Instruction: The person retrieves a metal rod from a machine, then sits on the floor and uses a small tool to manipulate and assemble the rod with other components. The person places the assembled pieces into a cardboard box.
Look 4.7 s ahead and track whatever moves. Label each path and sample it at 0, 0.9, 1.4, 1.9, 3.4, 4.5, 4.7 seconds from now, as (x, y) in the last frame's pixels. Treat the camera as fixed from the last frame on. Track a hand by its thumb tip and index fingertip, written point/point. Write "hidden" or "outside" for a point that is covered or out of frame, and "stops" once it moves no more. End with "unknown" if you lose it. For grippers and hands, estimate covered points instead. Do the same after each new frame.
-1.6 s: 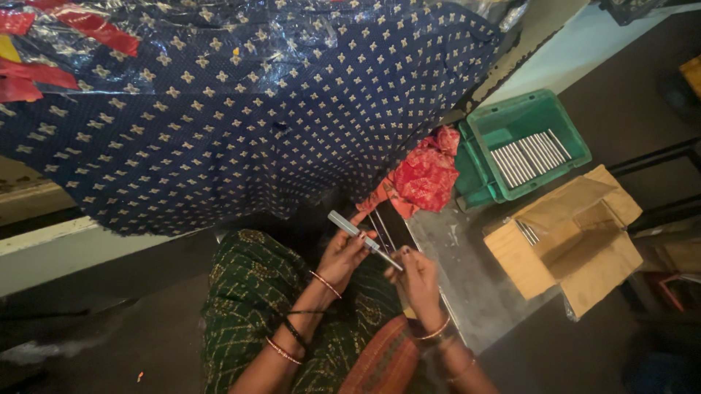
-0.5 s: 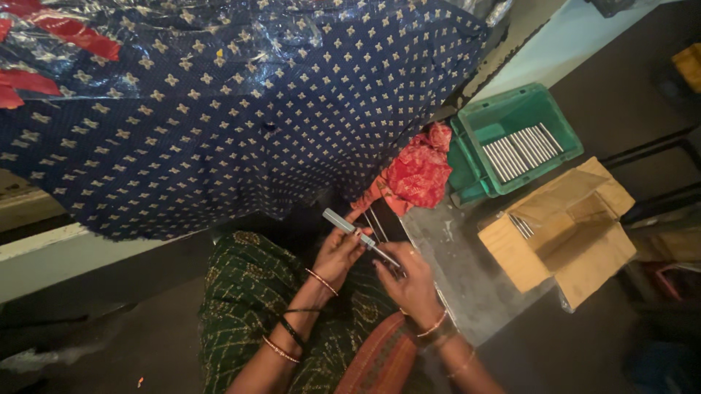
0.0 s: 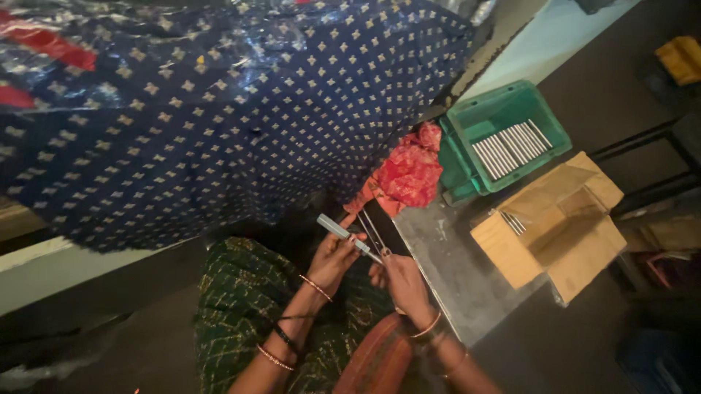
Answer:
right hand: (378, 255)/(370, 265) (373, 265)/(374, 250) (373, 262)/(379, 251) (376, 261)/(374, 255) (379, 265)/(380, 252) (380, 269)/(384, 262) (382, 267)/(382, 262)

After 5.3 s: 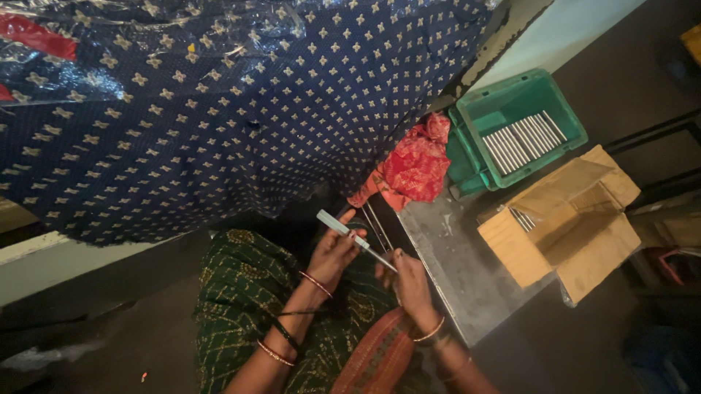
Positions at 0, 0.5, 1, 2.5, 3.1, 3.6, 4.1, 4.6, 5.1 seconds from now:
right hand: (392, 255)/(380, 262) (381, 267)/(384, 260) (395, 258)/(389, 250) (384, 269)/(389, 249) (386, 260)/(382, 252) (381, 273)/(390, 248) (381, 268)/(383, 250) (385, 262)/(378, 261) (380, 271)/(389, 245)

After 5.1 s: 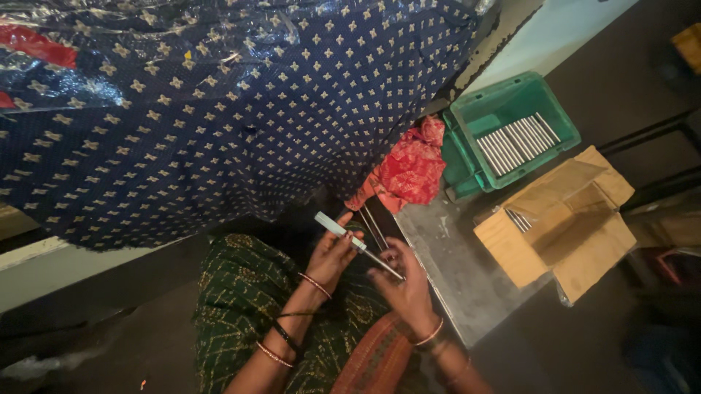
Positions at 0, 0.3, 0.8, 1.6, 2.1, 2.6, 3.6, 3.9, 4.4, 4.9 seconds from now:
right hand: (378, 272)/(386, 247) (383, 262)/(374, 266) (380, 269)/(388, 246) (383, 269)/(386, 247) (375, 274)/(384, 251) (376, 270)/(385, 251) (374, 277)/(388, 244) (379, 270)/(383, 248) (379, 270)/(384, 253) (382, 265)/(379, 257)

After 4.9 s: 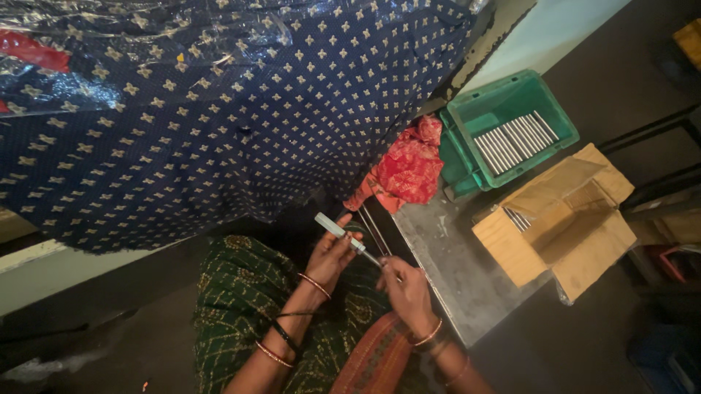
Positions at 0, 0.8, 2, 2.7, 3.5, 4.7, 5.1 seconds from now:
grey-handled metal gauge tool: (336, 230) (336, 232) (334, 229) (335, 230) (335, 231) (311, 257) (306, 255)
shiny metal rod: (378, 263) (385, 269) (384, 269) (383, 268) (381, 268) hidden (320, 290)
left hand: (348, 236)/(349, 218) (347, 237)/(349, 219) (347, 235)/(348, 215) (348, 237)/(349, 218) (348, 237)/(348, 219) (332, 247)/(337, 262) (325, 240)/(335, 252)
right hand: (381, 265)/(378, 257) (377, 271)/(381, 253) (373, 270)/(379, 250) (373, 271)/(380, 252) (371, 272)/(378, 252) (346, 309)/(331, 305) (327, 294)/(319, 286)

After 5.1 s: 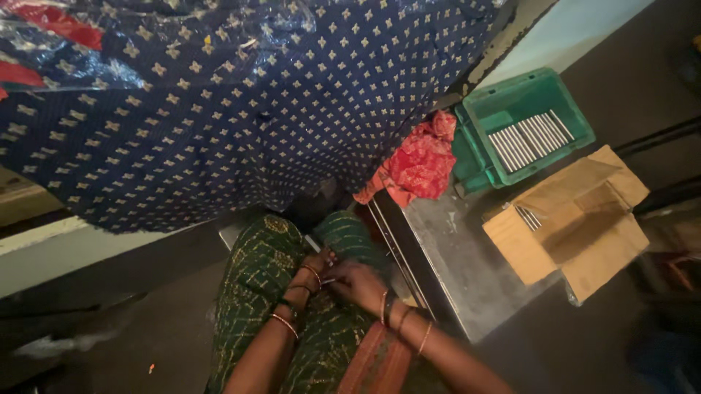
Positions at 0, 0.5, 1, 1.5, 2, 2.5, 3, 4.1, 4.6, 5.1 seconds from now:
grey-handled metal gauge tool: (315, 246) (327, 233) (449, 267) (465, 255) (467, 256) stops
shiny metal rod: (328, 281) (369, 285) (407, 286) (444, 287) (433, 253) (413, 241) (412, 247) (383, 244) stops
left hand: (334, 232)/(344, 244) (344, 227)/(347, 227) (458, 292)/(456, 273) (449, 302)/(452, 283) (417, 280)/(427, 271) (398, 263)/(410, 262) (396, 266)/(408, 269) (379, 245)/(386, 237) (377, 246)/(385, 233) (378, 244)/(386, 231)
right hand: (335, 286)/(327, 277) (386, 262)/(379, 264) (446, 272)/(443, 268) (459, 263)/(468, 266) (444, 247)/(442, 222) (416, 244)/(405, 242) (433, 233)/(421, 230) (386, 262)/(391, 248) (390, 260)/(395, 251) (390, 254)/(398, 250)

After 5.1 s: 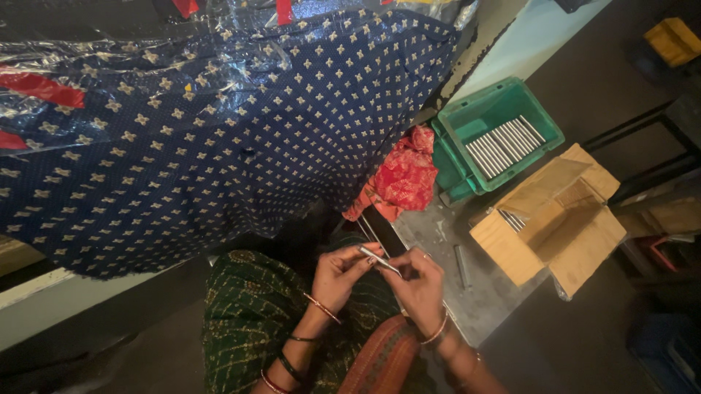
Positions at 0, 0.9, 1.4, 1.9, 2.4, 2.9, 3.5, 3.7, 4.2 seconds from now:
shiny metal rod: (380, 260) (384, 267) (386, 269) (386, 267) (383, 264) (386, 262) (383, 264) (384, 264) (397, 275)
left hand: (371, 260)/(378, 247) (382, 276)/(389, 259) (380, 268)/(393, 261) (380, 266)/(392, 259) (380, 264)/(390, 251) (378, 263)/(390, 247) (375, 263)/(387, 247) (376, 263)/(388, 248) (393, 282)/(402, 266)

